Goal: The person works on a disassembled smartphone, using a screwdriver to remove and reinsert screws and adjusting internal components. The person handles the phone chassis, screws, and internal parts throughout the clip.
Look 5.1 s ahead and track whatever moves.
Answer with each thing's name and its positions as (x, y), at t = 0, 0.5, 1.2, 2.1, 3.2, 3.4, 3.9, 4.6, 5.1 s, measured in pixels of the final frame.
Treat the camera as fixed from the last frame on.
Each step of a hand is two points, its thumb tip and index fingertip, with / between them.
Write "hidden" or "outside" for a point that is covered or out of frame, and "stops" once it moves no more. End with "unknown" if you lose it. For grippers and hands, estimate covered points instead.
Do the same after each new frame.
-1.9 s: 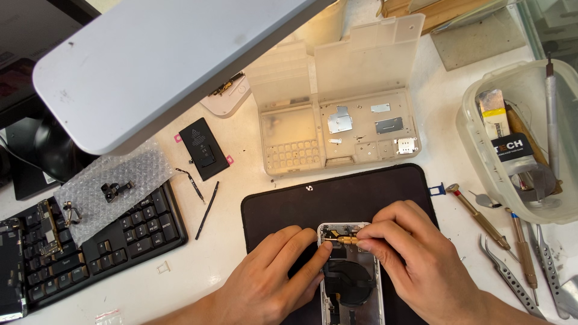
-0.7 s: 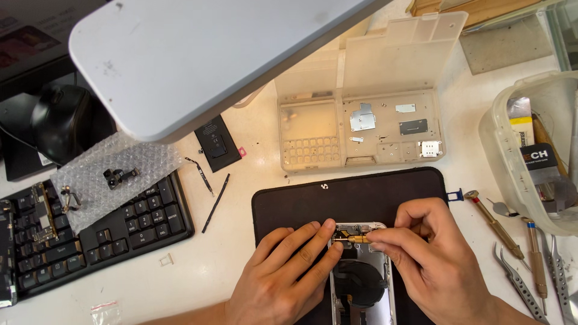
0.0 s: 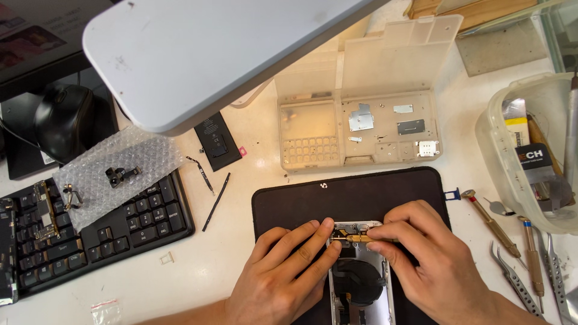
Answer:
opened white smartphone chassis: (360, 282) (361, 280) (361, 282) (361, 282) (360, 281) (360, 281) (363, 280) (359, 294) (356, 315)
brass precision screwdriver: (368, 238) (369, 237) (376, 238) (374, 238) (375, 238) (374, 239) (365, 238) (423, 225) outside
right hand: (375, 244)/(376, 233) (379, 245)/(381, 235) (372, 247)/(375, 233) (372, 249)/(374, 239) (367, 249)/(368, 235) (367, 250)/(372, 238) (371, 244)/(373, 235) (414, 221)/(409, 208) outside

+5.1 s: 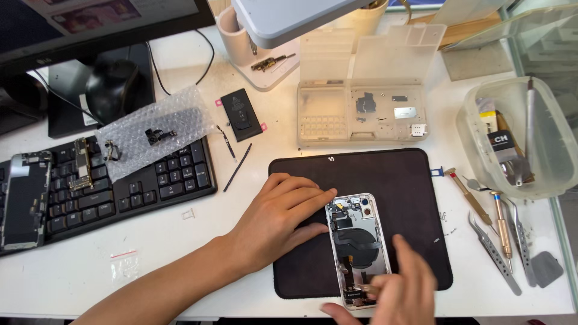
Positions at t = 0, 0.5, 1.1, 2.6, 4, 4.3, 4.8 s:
opened white smartphone chassis: (359, 250) (367, 270) (369, 292) (372, 295) (338, 271) (338, 254) (341, 230)
brass precision screwdriver: (370, 290) (416, 282) (429, 292) (434, 321) (445, 242) (471, 183) (352, 90)
left hand: (323, 233)/(334, 191) (325, 288)/(310, 199) (332, 298)/(340, 245) (330, 318)/(338, 258) (328, 231)/(337, 220) (346, 214)/(354, 200) (340, 250)/(332, 184)
right hand: (333, 294)/(386, 284) (366, 296)/(408, 288) (378, 315)/(413, 299) (411, 304)/(436, 310) (434, 251)/(431, 231) (454, 190)/(460, 173) (342, 92)/(343, 85)

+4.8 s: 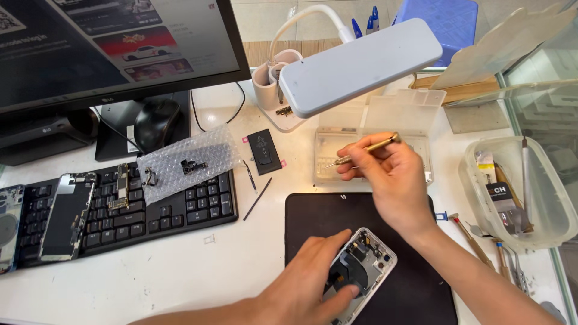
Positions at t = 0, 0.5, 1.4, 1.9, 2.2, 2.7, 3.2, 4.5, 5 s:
brass precision screwdriver: (364, 151) (346, 156) (345, 158) (348, 155) (361, 152) (374, 194) (381, 205) (382, 210) (386, 208)
left hand: (352, 295)/(345, 231) (351, 296)/(343, 232) (348, 288)/(342, 233) (348, 278)/(344, 235) (318, 222)/(311, 204) (331, 232)/(326, 213) (338, 239)/(334, 227) (329, 233)/(330, 225) (322, 236)/(323, 216)
right hand: (355, 152)/(356, 146) (336, 162)/(353, 123) (334, 165)/(350, 127) (340, 160)/(358, 119) (356, 150)/(372, 117) (368, 196)/(386, 152) (376, 205)/(394, 163) (376, 212)/(395, 170) (378, 209)/(395, 170)

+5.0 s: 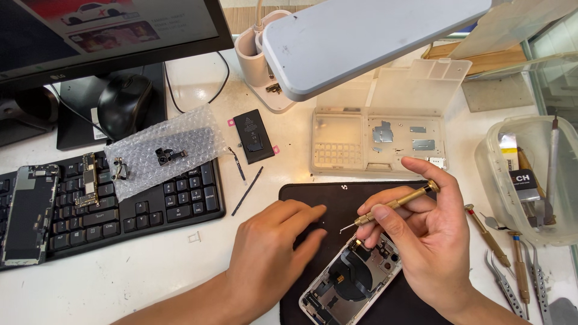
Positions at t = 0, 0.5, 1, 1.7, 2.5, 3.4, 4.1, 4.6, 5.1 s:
brass precision screwdriver: (391, 207) (378, 210) (403, 239) (391, 241) (395, 244) (422, 316) (423, 308) (408, 304) (408, 302)
left hand: (317, 236)/(319, 213) (334, 243)/(329, 233) (333, 241)/(327, 237) (334, 243)/(328, 239) (342, 256)/(332, 221) (338, 308)/(352, 240) (335, 315)/(353, 245) stops
right hand: (383, 208)/(403, 161) (373, 209)/(383, 172) (388, 237)/(434, 195) (376, 247)/(416, 208) (387, 254)/(430, 215) outside/(432, 310) (424, 312)/(431, 308) (405, 306)/(408, 306) (406, 308)/(410, 305)

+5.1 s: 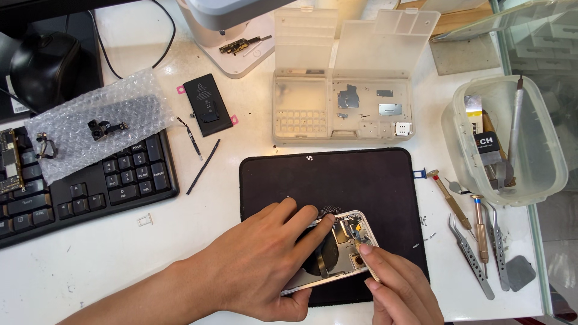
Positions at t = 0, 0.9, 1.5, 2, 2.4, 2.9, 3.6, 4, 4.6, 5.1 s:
brass precision screwdriver: (374, 272) (360, 262) (356, 255) stops
left hand: (299, 292)/(321, 221) (299, 292)/(318, 221) (299, 293)/(324, 228) (298, 294)/(319, 230) (298, 295)/(319, 228) (299, 294)/(321, 224) (300, 295)/(321, 224) (300, 295)/(323, 223) (300, 294)/(322, 224) (297, 293)/(315, 231)
right hand: (372, 277)/(376, 275) (360, 268)/(363, 265) (355, 273)/(359, 258) (357, 267)/(357, 255) (356, 268)/(357, 254) (359, 273)/(356, 256) (362, 273)/(358, 257) (363, 274)/(359, 257) (363, 274)/(359, 256) (363, 281)/(354, 257)

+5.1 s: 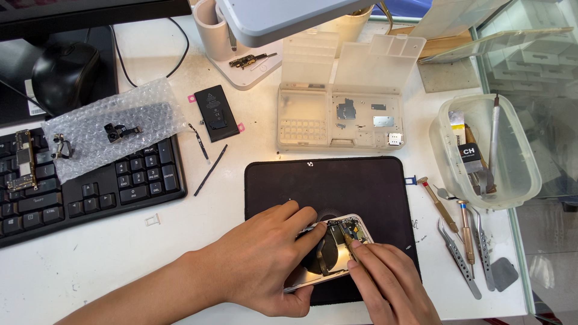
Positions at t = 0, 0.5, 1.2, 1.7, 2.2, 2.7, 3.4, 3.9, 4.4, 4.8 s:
brass precision screwdriver: (351, 249) (352, 251) (355, 249) (355, 249) (355, 255) (358, 259) (361, 264) (358, 258) (354, 253) (403, 288)
left hand: (299, 288)/(314, 230) (300, 289)/(316, 229) (300, 288)/(317, 228) (299, 289)/(314, 228) (298, 289)/(314, 228) (294, 288)/(305, 239) (295, 291)/(309, 234) (296, 291)/(305, 240) (296, 291)/(304, 239) (297, 288)/(309, 230)
right hand: (359, 278)/(351, 255) (357, 275)/(348, 255) (356, 275)/(357, 253) (358, 276)/(351, 248) (358, 278)/(345, 250) (359, 276)/(345, 248) (362, 277)/(348, 247) (361, 277)/(349, 246) (361, 272)/(348, 245) (409, 276)/(412, 248)

